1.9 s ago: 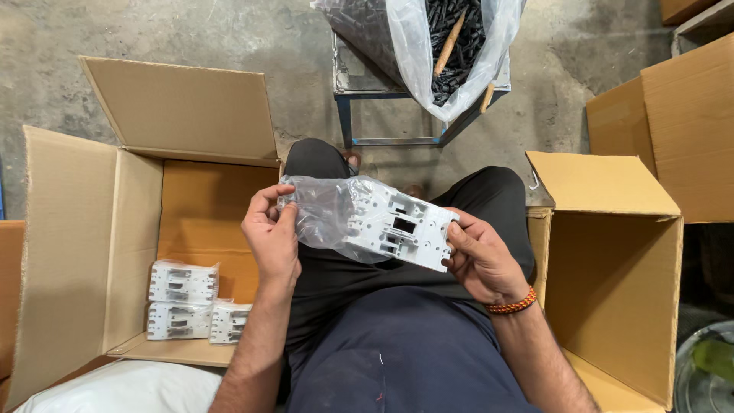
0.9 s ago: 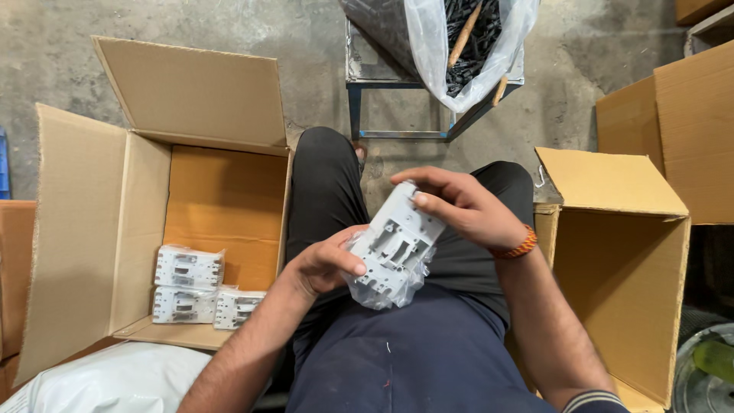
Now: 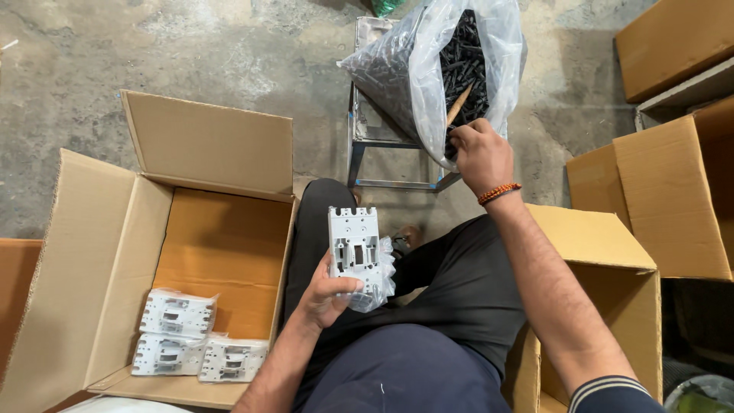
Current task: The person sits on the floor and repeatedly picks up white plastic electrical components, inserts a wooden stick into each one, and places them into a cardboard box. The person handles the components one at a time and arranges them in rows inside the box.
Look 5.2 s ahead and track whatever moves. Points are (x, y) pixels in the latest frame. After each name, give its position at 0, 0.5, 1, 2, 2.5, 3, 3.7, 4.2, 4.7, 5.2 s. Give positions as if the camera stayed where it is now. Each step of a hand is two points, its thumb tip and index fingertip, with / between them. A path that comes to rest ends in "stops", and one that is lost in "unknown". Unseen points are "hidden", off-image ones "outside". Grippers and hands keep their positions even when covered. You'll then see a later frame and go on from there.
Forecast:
white electrical component in clear plastic sleeve: (357, 252) (357, 250) (360, 248) (365, 252) (363, 252) (367, 248) (369, 250) (376, 253) (380, 255) (366, 255)
pointed wooden stick tool: (459, 104) (459, 104) (459, 104) (459, 104) (469, 159) (421, 278) (418, 283) (416, 287) (423, 296) (466, 177)
small black plastic pin: hidden (459, 177) (378, 260) (381, 264) (378, 265) (382, 263) (384, 266) (388, 272) hidden hidden
left hand: (356, 287)/(365, 243) (369, 285)/(365, 238) (367, 283)/(360, 236) (371, 286)/(371, 238) (369, 287)/(369, 236) (372, 283)/(371, 236) (375, 283)/(372, 245) (379, 286)/(376, 242) (380, 286)/(379, 248) (370, 289)/(370, 242)
right hand: (457, 140)/(453, 135) (471, 178)/(468, 165) (393, 260)/(387, 248) (464, 123)/(464, 119) (474, 169)/(465, 152) (418, 281)/(418, 267) (413, 291)/(415, 274) (416, 294)/(421, 284) (425, 287)/(417, 304) (463, 186)/(466, 170)

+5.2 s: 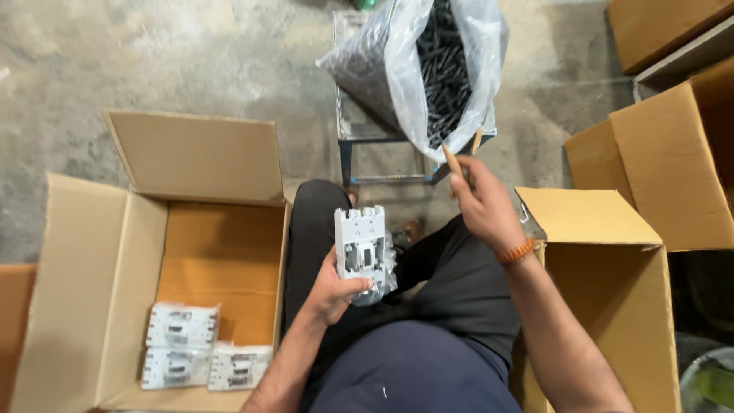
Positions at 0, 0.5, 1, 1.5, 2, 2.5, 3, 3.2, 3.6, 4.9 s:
white electrical component in clear plastic sleeve: (362, 252) (391, 275) (415, 249) (426, 248) (431, 248) (432, 240) (434, 236) (439, 234) (444, 236) (416, 249)
pointed wooden stick tool: (454, 168) (428, 110) stops
left hand: (367, 286)/(365, 240) (389, 309)/(393, 248) (387, 237)/(378, 226) (386, 224)/(383, 217) (417, 238)/(417, 231) (423, 239)/(422, 232) (434, 249)/(433, 243) (437, 250)/(427, 251) (432, 244)/(430, 232) (427, 271)/(415, 246)
right hand: (453, 177)/(456, 161) (400, 267)/(387, 226) (446, 255)/(446, 236) (448, 266)/(455, 239) (460, 262)/(466, 236) (455, 268)/(465, 243) (455, 262)/(461, 225) (459, 256)/(466, 223) (458, 263)/(481, 214) (427, 248)/(421, 247)

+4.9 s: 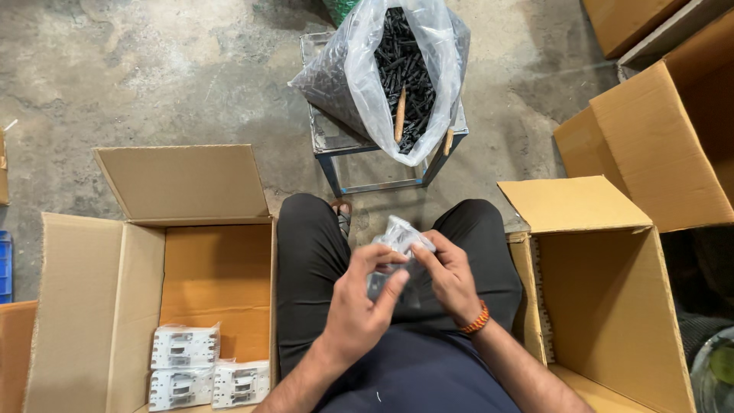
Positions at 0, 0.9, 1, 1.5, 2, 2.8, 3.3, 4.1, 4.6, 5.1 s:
white electrical component in clear plastic sleeve: (398, 252) (390, 310) (441, 303) (554, 327) (498, 328) hidden hidden hidden hidden hidden
white electrical component in clear plastic sleeve: (186, 346) (186, 346) (186, 346) (186, 346) (186, 346) (186, 346) (186, 346) (139, 297) (316, 293) (309, 293)
left hand: (401, 274)/(388, 250) (374, 309)/(369, 261) (354, 292)/(345, 251) (290, 245)/(280, 242) (272, 239)/(263, 233) (313, 251)/(311, 245) (212, 320)/(204, 307) (160, 284)/(154, 272) (283, 283)/(294, 260) (299, 276)/(282, 253)
right hand: (415, 250)/(409, 249) (419, 317)/(414, 290) (455, 309)/(454, 279) (563, 326)/(577, 313) (515, 329)/(502, 304) (475, 335)/(468, 327) (397, 276)/(389, 271) (466, 246)/(462, 232) (363, 272)/(365, 253) (386, 303)/(381, 290)

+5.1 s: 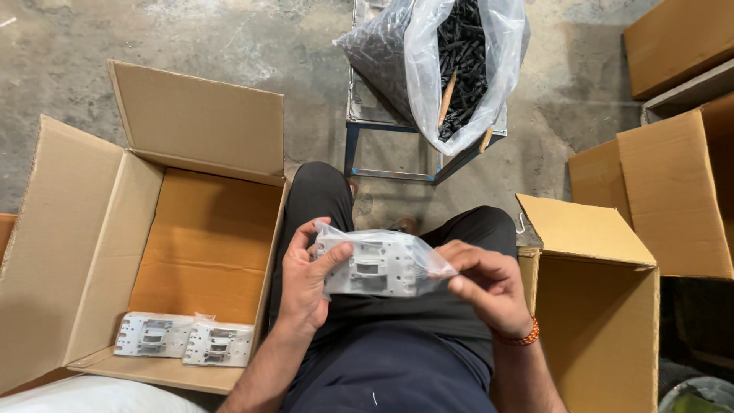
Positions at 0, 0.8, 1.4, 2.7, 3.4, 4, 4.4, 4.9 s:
white electrical component in clear plastic sleeve: (369, 263) (375, 262) (380, 262) (416, 256) (403, 259) (355, 237) (333, 241) (341, 237)
left hand: (347, 247)/(328, 222) (352, 242)/(337, 219) (357, 243)/(342, 220) (317, 220)/(321, 223) (287, 215)/(291, 202) (344, 242)/(368, 222) (325, 235)/(365, 232) (336, 239)/(375, 231)
right hand: (448, 284)/(445, 271) (431, 278)/(423, 244) (445, 261)/(433, 235) (461, 268)/(450, 254) (450, 263)/(431, 257) (393, 260)/(382, 261) (454, 137)/(455, 127) (465, 106)/(467, 102)

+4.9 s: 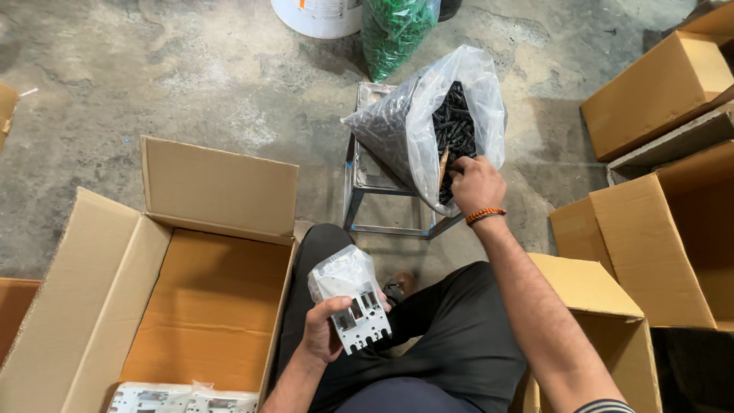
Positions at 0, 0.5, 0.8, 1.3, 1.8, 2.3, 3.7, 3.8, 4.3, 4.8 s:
pointed wooden stick tool: (443, 166) (443, 166) (443, 166) (443, 166) (443, 166) (446, 167) (438, 318) (435, 325) (420, 339) (424, 342)
small black plastic pin: hidden (434, 257) (402, 311) (385, 313) (382, 319) (370, 320) (381, 315) (380, 316) hidden hidden
left hand: (345, 303)/(380, 293) (350, 289)/(377, 283) (347, 291)/(371, 283) (360, 302)/(366, 280) (359, 303)/(366, 283) (347, 304)/(369, 285) (352, 299)/(363, 279) (352, 301)/(359, 281) (358, 311)/(351, 293) (366, 322)/(354, 290)
right hand: (455, 173)/(456, 169) (440, 251)/(435, 250) (423, 305)/(413, 301) (393, 312)/(396, 305) (395, 315)/(395, 305) (437, 177)/(444, 176) (448, 313)/(451, 299) (444, 318)/(449, 303) (421, 343)/(416, 321) (419, 354)/(413, 327)

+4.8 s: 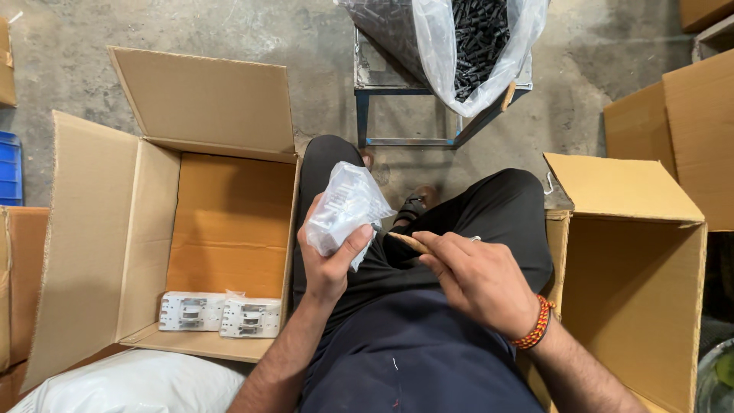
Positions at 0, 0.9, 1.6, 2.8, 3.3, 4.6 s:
white electrical component in clear plastic sleeve: (346, 216) (364, 221) (357, 221) (419, 190) (426, 193) (423, 222)
pointed wooden stick tool: (422, 248) (427, 259) (473, 43) stops
left hand: (367, 231)/(355, 199) (375, 243)/(369, 201) (326, 210)/(359, 185) (386, 177)/(376, 159) (419, 191)/(419, 177) (421, 205)/(419, 207)
right hand: (424, 263)/(418, 235) (433, 246)/(417, 265) (465, 78)/(492, 30) (437, 238)/(451, 196) (449, 227)/(467, 191) (481, 211)/(478, 176)

